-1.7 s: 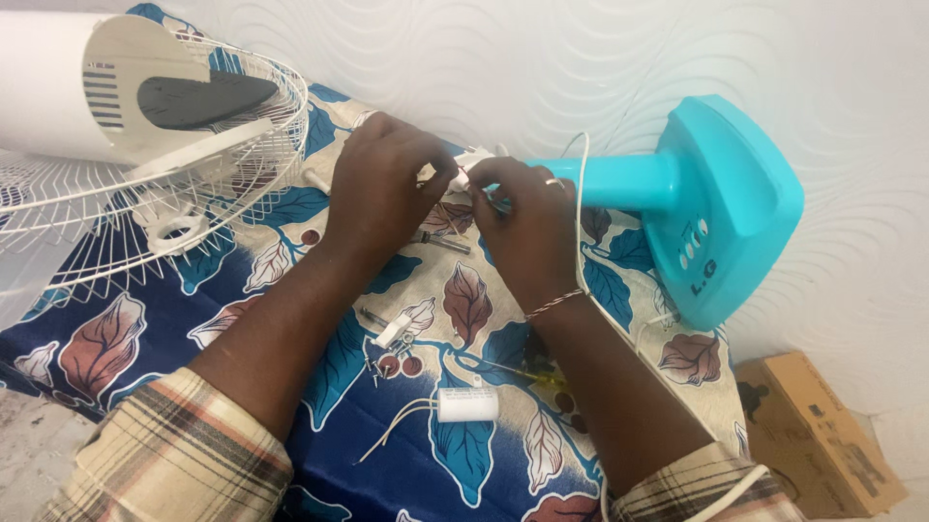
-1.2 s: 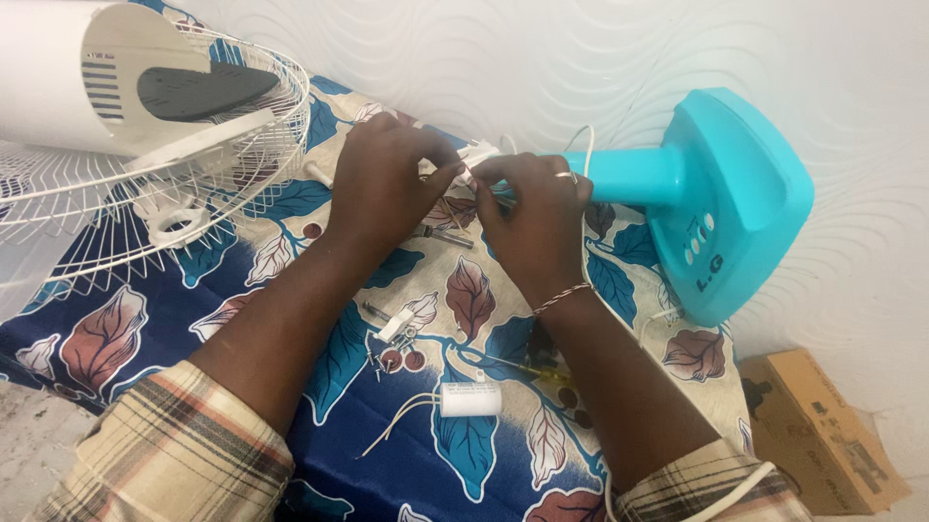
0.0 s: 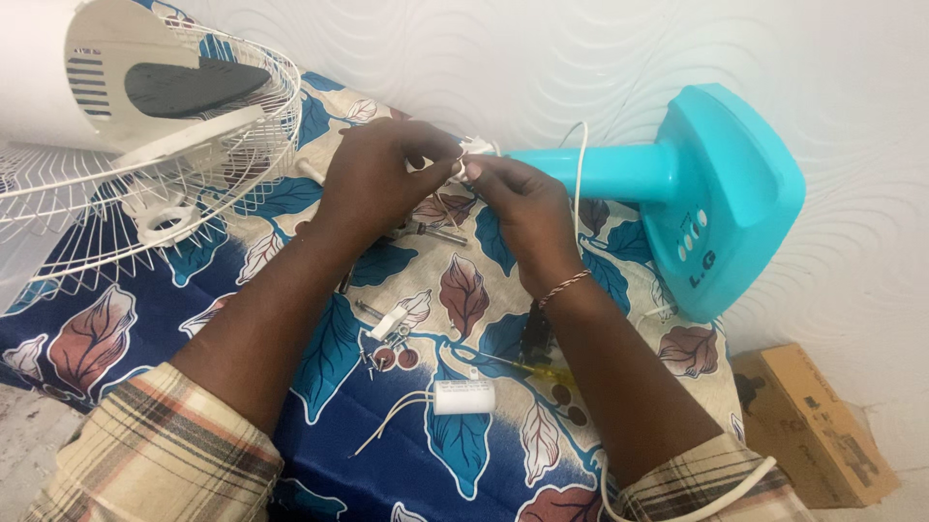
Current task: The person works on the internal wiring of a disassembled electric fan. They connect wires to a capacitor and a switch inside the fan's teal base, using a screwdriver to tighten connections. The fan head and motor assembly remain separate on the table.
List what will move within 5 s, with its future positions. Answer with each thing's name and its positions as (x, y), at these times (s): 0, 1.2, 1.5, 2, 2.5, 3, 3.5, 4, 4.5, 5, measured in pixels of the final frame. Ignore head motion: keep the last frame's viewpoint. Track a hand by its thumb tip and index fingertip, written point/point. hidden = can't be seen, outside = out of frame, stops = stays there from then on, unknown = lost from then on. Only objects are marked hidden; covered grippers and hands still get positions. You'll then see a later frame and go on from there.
left hand: (455, 164)/(454, 153) (453, 186)/(442, 180) (456, 189)/(451, 182) (460, 180)/(446, 178) (453, 177)/(452, 171) (456, 182)/(449, 173) (458, 176)/(450, 171) (450, 181)/(442, 177) (450, 178)/(449, 172) (446, 168)/(442, 163)
right hand: (469, 172)/(464, 165) (472, 172)/(495, 145) (473, 169)/(496, 148) (466, 179)/(491, 157) (467, 183)/(491, 161) (477, 176)/(491, 163) (457, 183)/(465, 174) (463, 191)/(461, 183) (531, 158)/(528, 140) (584, 164)/(578, 152)

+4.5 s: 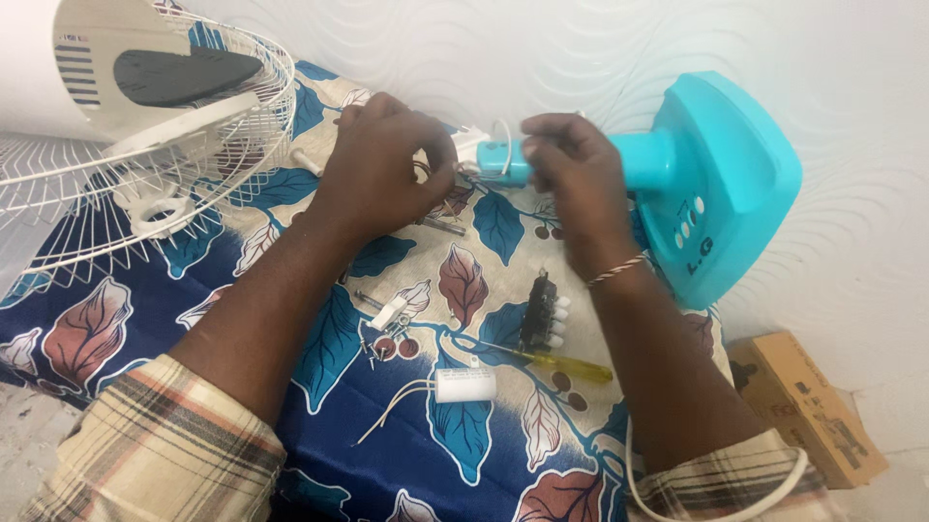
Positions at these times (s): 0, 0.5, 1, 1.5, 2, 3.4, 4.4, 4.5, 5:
teal fan base: (704, 180) (704, 180) (704, 180) (704, 180) (704, 180) (726, 189) (622, 203) (620, 200) (611, 211)
black push-button switch: (544, 315) (544, 315) (544, 315) (544, 315) (544, 315) outside (756, 145) (768, 146) (746, 169)
white power cord: (630, 449) (573, 210) (580, 173) (572, 171) (758, 476) stops
left hand: (447, 168)/(446, 163) (442, 158)/(438, 153) (404, 143)/(388, 131) (375, 107)/(356, 112) (393, 122)/(377, 130) (719, 322)/(655, 232) (607, 237)/(569, 173) (600, 241)/(565, 180) (578, 239)/(553, 184)
right hand: (528, 147)/(525, 129) (581, 154)/(575, 142) (567, 163)/(560, 159) (551, 180)/(539, 181) (540, 188)/(534, 207) outside (757, 121)/(713, 94) (771, 109)/(723, 81) (741, 135)/(708, 109)

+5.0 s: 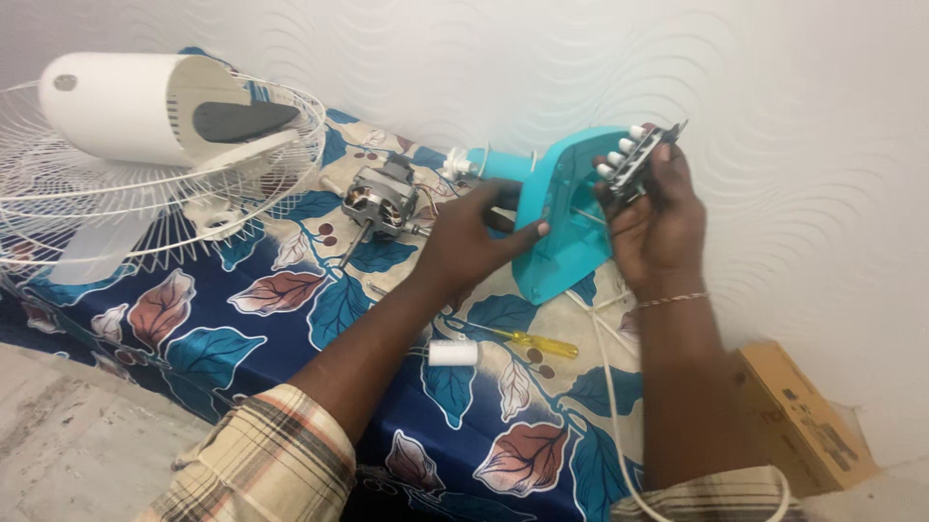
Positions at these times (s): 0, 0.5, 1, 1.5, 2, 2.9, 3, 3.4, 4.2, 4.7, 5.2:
teal fan base: (560, 203) (572, 201) (568, 200) (563, 197) (559, 191) stops
black push-button switch: (639, 160) (580, 201) (558, 222) (547, 220) (542, 223) (520, 215) (518, 220) (518, 223) (522, 225) (524, 216) (524, 216)
white cylindrical capacitor: (453, 352) (453, 352) (453, 352) (453, 352) (453, 352) (453, 352) (453, 352) (450, 338) (554, 241) (541, 260) (543, 257)
left hand: (544, 232)/(526, 192) (543, 236)/(526, 194) (543, 238)/(526, 191) (537, 246)/(522, 189) (538, 243)/(526, 185) (515, 219)/(498, 170) (513, 219)/(496, 170) (510, 222)/(493, 167) (509, 223)/(533, 176) (531, 229)/(527, 216) (529, 231)/(525, 221)
right hand: (665, 145)/(643, 128) (608, 202)/(593, 173) (573, 222)/(571, 193) (558, 221)/(560, 197) (545, 225)/(549, 199) (472, 272)/(495, 283) (440, 320)/(447, 319) (427, 361)/(422, 347) (568, 213)/(570, 204) (542, 235)/(542, 223) (572, 308)/(581, 294)

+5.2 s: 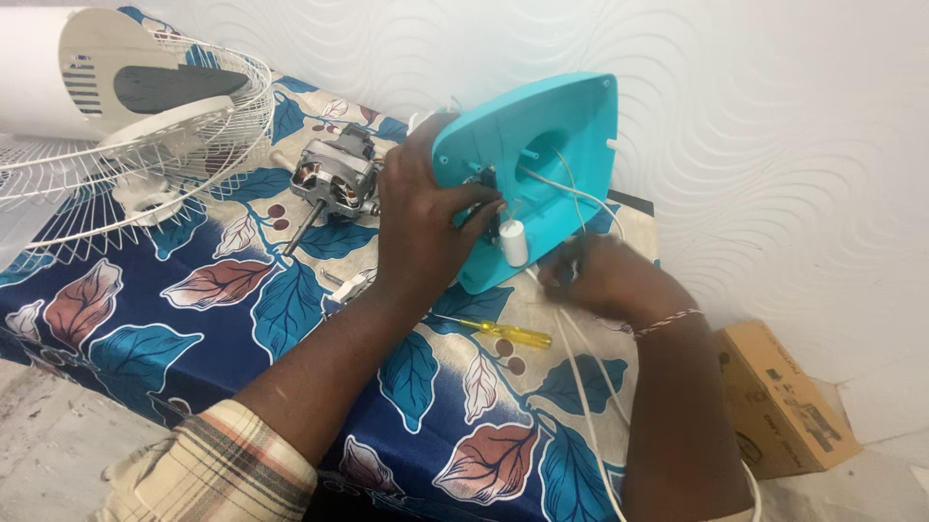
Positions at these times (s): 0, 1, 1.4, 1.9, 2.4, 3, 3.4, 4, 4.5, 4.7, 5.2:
white cylindrical capacitor: (514, 242) (514, 245) (515, 245) (508, 258) (509, 261) (508, 260) (510, 257) (518, 256) (521, 256) stops
left hand: (497, 215)/(492, 203) (500, 216)/(491, 203) (498, 212)/(492, 199) (503, 215)/(495, 187) (499, 206)/(494, 195) (497, 201)/(496, 195) (496, 186)/(495, 191) (529, 189)/(516, 183) (521, 191)/(524, 189) (523, 190)/(518, 187) (516, 203)/(502, 197)
right hand: (547, 295)/(557, 280) (530, 210)/(526, 206) (513, 214)/(514, 201) (515, 213)/(517, 207) (513, 210)/(519, 199) (506, 205)/(513, 195) (510, 200)/(513, 187) (537, 199)/(536, 177) (534, 194)/(538, 176) (537, 193)/(532, 176) (528, 200)/(541, 179)

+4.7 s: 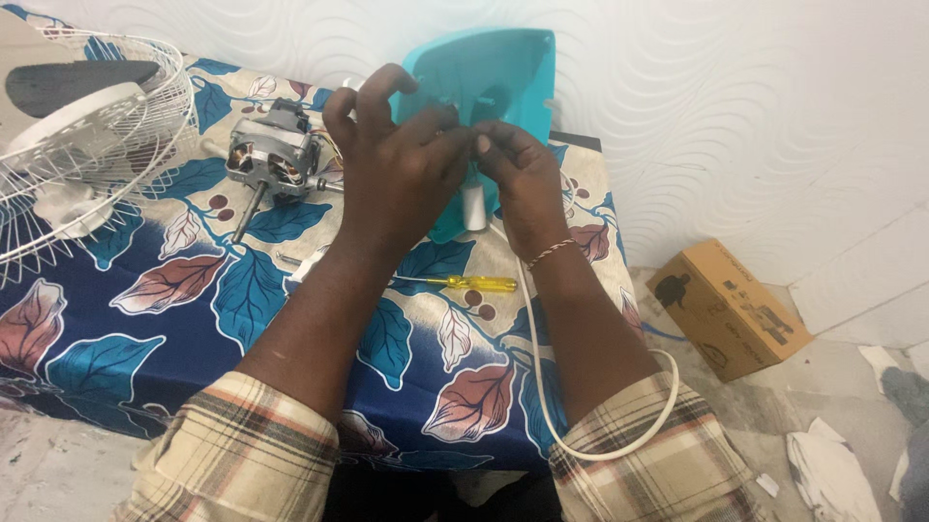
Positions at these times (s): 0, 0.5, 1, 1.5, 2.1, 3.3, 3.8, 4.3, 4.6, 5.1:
left hand: (465, 142)/(460, 139) (460, 157)/(445, 152) (456, 157)/(444, 154) (453, 163)/(444, 156) (456, 159)/(444, 157) (462, 161)/(446, 159) (451, 158)/(448, 142) (465, 156)/(453, 148) (464, 160)/(452, 152) (465, 166)/(448, 159)
right hand: (481, 145)/(475, 130) (473, 154)/(484, 132) (467, 152)/(477, 124) (470, 160)/(479, 130) (469, 158)/(482, 133) (472, 158)/(486, 134) (473, 154)/(488, 136) (472, 160)/(492, 146) (472, 160)/(493, 149) (467, 166)/(492, 150)

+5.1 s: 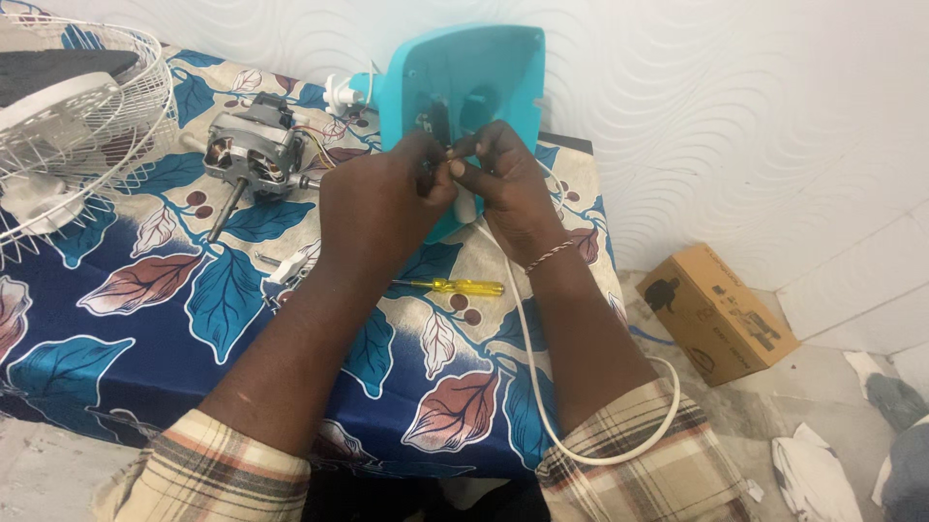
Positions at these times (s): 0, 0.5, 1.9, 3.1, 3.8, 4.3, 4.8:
white power cord: (525, 334) (525, 334) (525, 334) (591, 374) (536, 321) (622, 373) (622, 373)
left hand: (451, 167)/(433, 159) (446, 172)/(432, 170) (437, 172)/(429, 156) (443, 170)/(430, 162) (448, 179)/(434, 175) (457, 195)/(448, 175) (457, 177)/(440, 176)
right hand: (454, 167)/(480, 151) (454, 169)/(474, 152) (495, 344)/(462, 310) (615, 408)/(608, 374) (532, 172)/(537, 169) (472, 162)/(476, 177) (472, 162)/(467, 172)

